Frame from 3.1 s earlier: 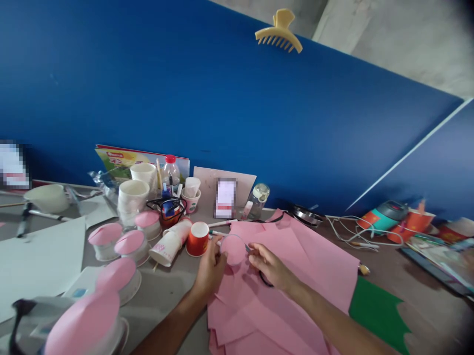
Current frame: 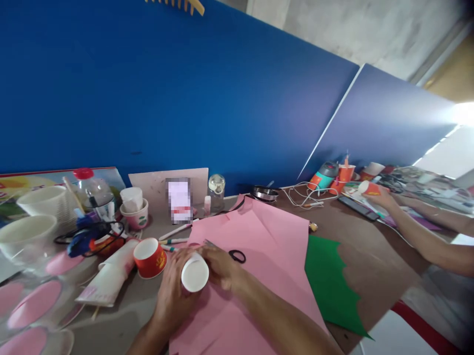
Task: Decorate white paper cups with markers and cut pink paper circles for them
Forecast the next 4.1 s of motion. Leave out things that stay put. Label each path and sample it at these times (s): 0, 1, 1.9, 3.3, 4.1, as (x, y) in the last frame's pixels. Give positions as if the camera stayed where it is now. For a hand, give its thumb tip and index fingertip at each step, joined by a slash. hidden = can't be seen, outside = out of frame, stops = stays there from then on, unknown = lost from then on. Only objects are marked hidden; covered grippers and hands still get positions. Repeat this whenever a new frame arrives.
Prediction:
white paper cup: (196, 273) (185, 264) (198, 269) (200, 270) (196, 279)
white marker with yellow cap: (177, 241) (177, 241) (177, 241) (185, 208) (183, 243)
left hand: (198, 274)/(192, 251) (195, 266)/(182, 254) (202, 279)/(194, 255) (195, 271)/(190, 251) (183, 264)/(187, 259)
right hand: (199, 246)/(192, 255) (218, 242)/(217, 245) (217, 237)/(215, 232) (185, 203)/(182, 210) (183, 233)/(184, 236)

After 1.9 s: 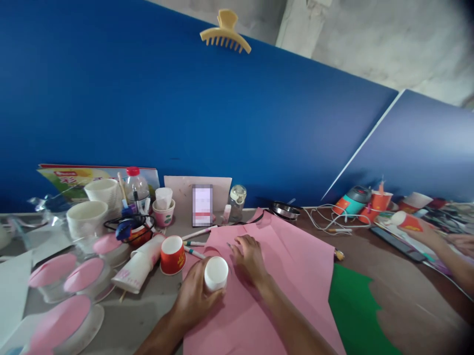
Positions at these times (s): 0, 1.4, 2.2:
white marker with yellow cap: (196, 244) (210, 212) (208, 244)
left hand: (218, 285)/(212, 260) (214, 275)/(210, 254) (205, 265)/(207, 261)
right hand: (235, 245)/(233, 241) (211, 207)/(206, 214) (211, 234)/(210, 237)

